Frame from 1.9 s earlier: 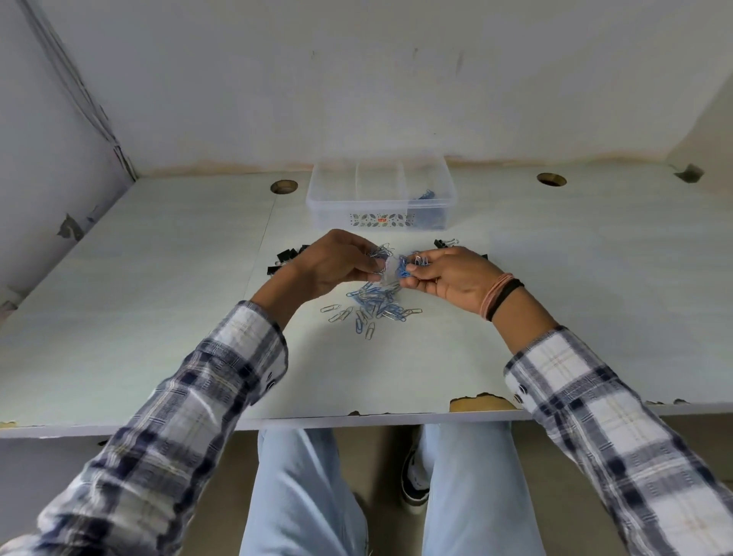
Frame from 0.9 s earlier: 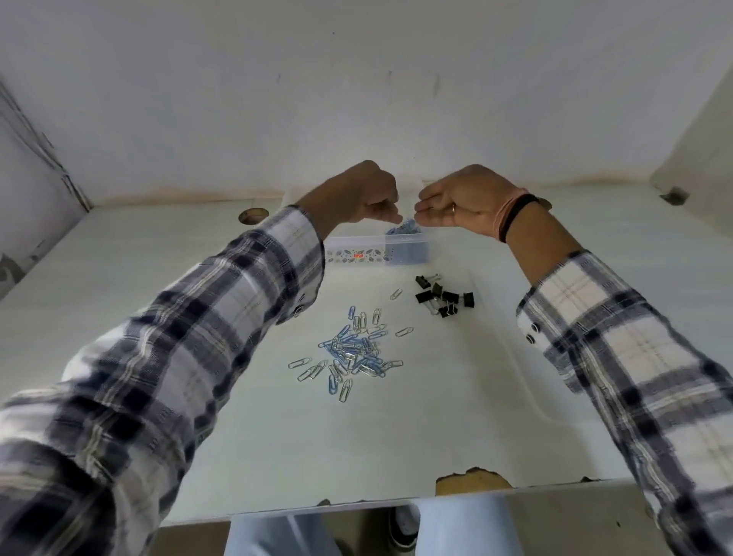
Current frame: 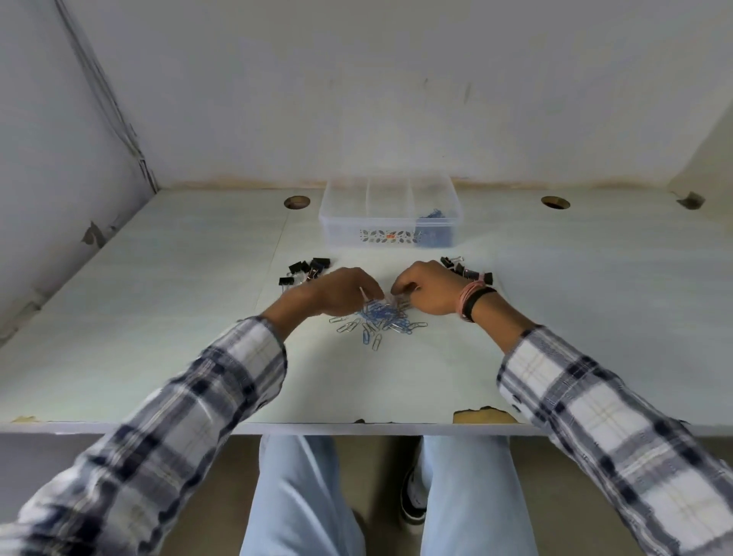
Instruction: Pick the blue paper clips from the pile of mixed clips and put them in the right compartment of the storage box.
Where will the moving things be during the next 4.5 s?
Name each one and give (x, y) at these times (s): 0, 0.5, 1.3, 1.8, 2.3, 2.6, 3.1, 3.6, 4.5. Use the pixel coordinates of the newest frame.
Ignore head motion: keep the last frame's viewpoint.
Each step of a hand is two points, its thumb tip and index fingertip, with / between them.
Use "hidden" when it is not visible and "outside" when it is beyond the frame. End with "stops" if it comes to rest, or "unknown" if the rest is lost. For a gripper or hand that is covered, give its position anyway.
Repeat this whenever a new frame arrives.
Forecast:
bunch of blue and silver paper clips: (383, 314) (380, 316) (381, 310) (408, 283) (442, 198) (436, 214) hidden hidden hidden
bunch of blue and silver paper clips: hidden hidden hidden (380, 321) (380, 321) (380, 321) (380, 321) (379, 322) (365, 323)
left hand: (346, 296)/(380, 296) (375, 344)/(372, 296) (369, 314)/(370, 307) (380, 288)/(382, 288) (432, 194)/(427, 193) (421, 199)/(424, 197) (384, 345)/(399, 291) (374, 313)/(380, 316) (343, 277)/(343, 278)
right hand: (417, 292)/(397, 291) (391, 331)/(395, 297) (380, 317)/(395, 324) (405, 285)/(403, 288) (441, 198)/(442, 195) (458, 197)/(451, 196) (432, 359)/(421, 324) (394, 332)/(398, 296) (351, 337)/(356, 312)

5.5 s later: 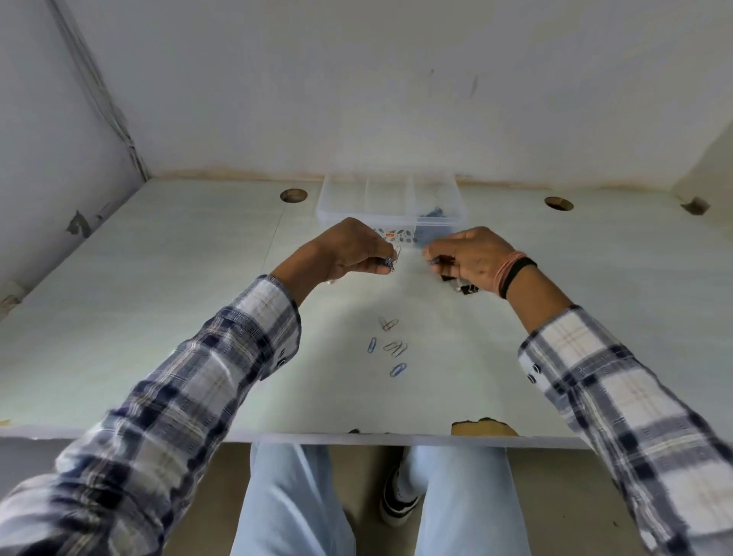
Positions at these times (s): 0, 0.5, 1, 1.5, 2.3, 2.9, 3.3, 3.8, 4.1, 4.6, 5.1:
bunch of blue and silver paper clips: (408, 261) (438, 209) hidden hidden hidden hidden hidden hidden hidden hidden hidden
small bunch of paper clips: (396, 357) (396, 357) (396, 357) (396, 357) (390, 356) (402, 335) (412, 315) (426, 312) (435, 315) hidden hidden
silver paper clips: (388, 324) (388, 324) (388, 324) (377, 322) hidden hidden (363, 330) (354, 319) (348, 312) (338, 301) (341, 300)
left hand: (391, 259)/(390, 259) (432, 188)/(431, 189) (409, 267)/(420, 258) (372, 339)/(389, 324) (367, 340)/(371, 330) (361, 329)/(369, 324) (356, 328)/(364, 321) (365, 335)/(362, 328) (362, 329)/(349, 322) (347, 295)/(357, 299) (351, 291)/(359, 293)
right hand: (425, 257)/(426, 256) (454, 185)/(456, 188) (429, 317)/(425, 300) (406, 373)/(403, 339) (394, 356)/(398, 358) (401, 344)/(406, 347) (409, 317)/(402, 308) (417, 301)/(406, 302) (423, 303)/(413, 303) (384, 335)/(388, 336) (383, 342)/(378, 350)

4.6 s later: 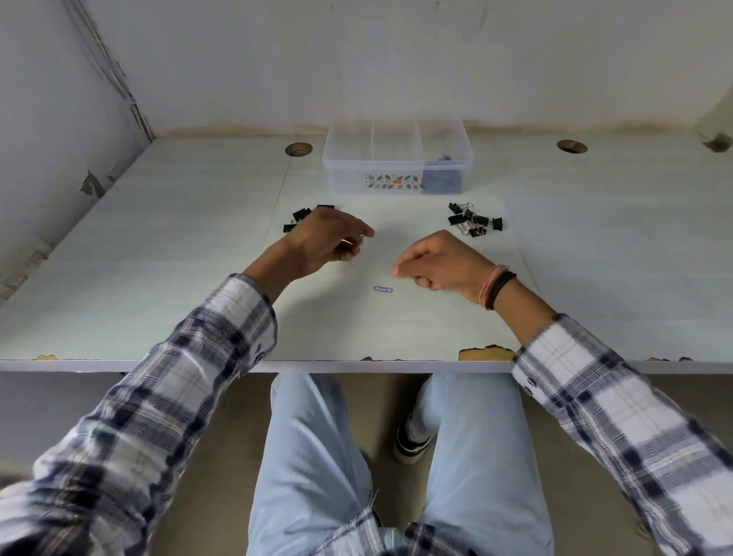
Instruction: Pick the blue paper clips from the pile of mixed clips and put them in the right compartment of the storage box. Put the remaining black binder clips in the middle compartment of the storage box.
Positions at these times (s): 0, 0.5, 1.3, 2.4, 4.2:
silver paper clips: (348, 242) (351, 240) (447, 137) hidden hidden
bunch of black binder clips: (472, 220) (472, 220) (472, 220) (435, 242) (397, 153)
left hand: (357, 236)/(367, 241) (361, 232)/(368, 233) (439, 133)/(439, 130) (412, 239)/(415, 217) (379, 133)/(382, 136)
right hand: (394, 272)/(398, 275) (393, 280)/(388, 289) (473, 129)/(463, 123) (456, 235)/(452, 216) (424, 122)/(416, 128)

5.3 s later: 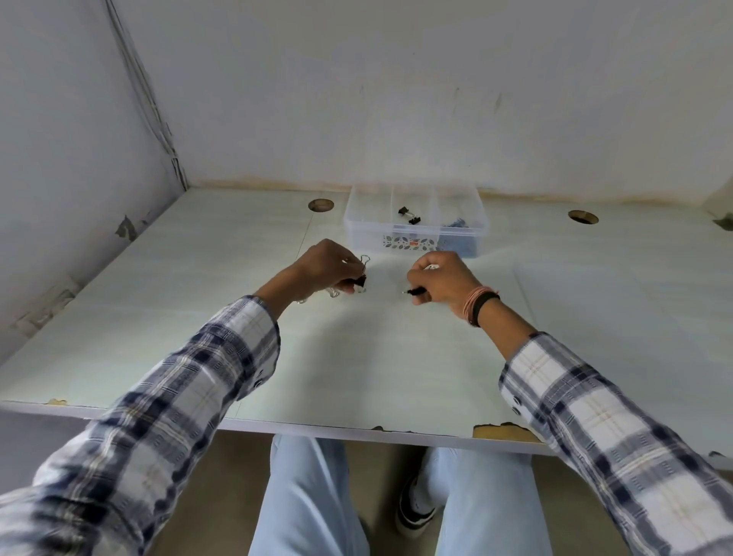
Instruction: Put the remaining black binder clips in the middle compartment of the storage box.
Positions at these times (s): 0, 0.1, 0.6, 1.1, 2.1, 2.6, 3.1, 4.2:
black binder clip: (360, 276) (363, 270) (408, 212) hidden hidden hidden hidden hidden
black binder clip: (417, 290) (420, 277) (421, 212) hidden hidden hidden hidden hidden
bunch of black binder clips: (344, 267) (344, 267) (344, 267) (344, 267) (322, 283) (333, 274) (416, 190) hidden
left hand: (356, 273)/(358, 279) (360, 266)/(359, 273) (410, 201)/(412, 201) (366, 213)/(365, 218) (319, 289)/(326, 281) (318, 273)/(325, 262) (403, 203)/(405, 196) (337, 279)/(342, 295)
right hand: (407, 279)/(413, 278) (413, 270)/(416, 268) (428, 213)/(422, 203) (453, 224)/(450, 219) (338, 290)/(338, 269) (353, 294)/(348, 290) (427, 200)/(427, 199) (502, 291)/(499, 297)

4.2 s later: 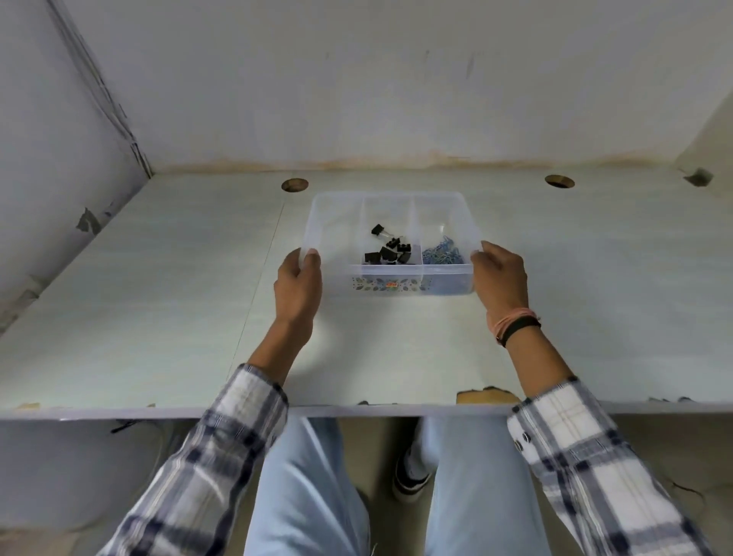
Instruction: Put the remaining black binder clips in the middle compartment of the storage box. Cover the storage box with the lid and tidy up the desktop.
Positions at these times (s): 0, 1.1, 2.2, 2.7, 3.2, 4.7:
translucent plastic lid: (596, 287) (600, 288) (364, 217) (400, 231) (393, 244) (390, 259)
left hand: (313, 258)/(319, 274) (294, 277)/(277, 262) (305, 238)/(308, 224) (267, 188)/(313, 216) (299, 211)/(310, 211) (386, 254)/(361, 235)
right hand: (479, 258)/(476, 265) (530, 313)/(538, 318) (473, 236)/(478, 220) (499, 220)/(502, 203) (490, 227)/(485, 233) (448, 247)/(471, 227)

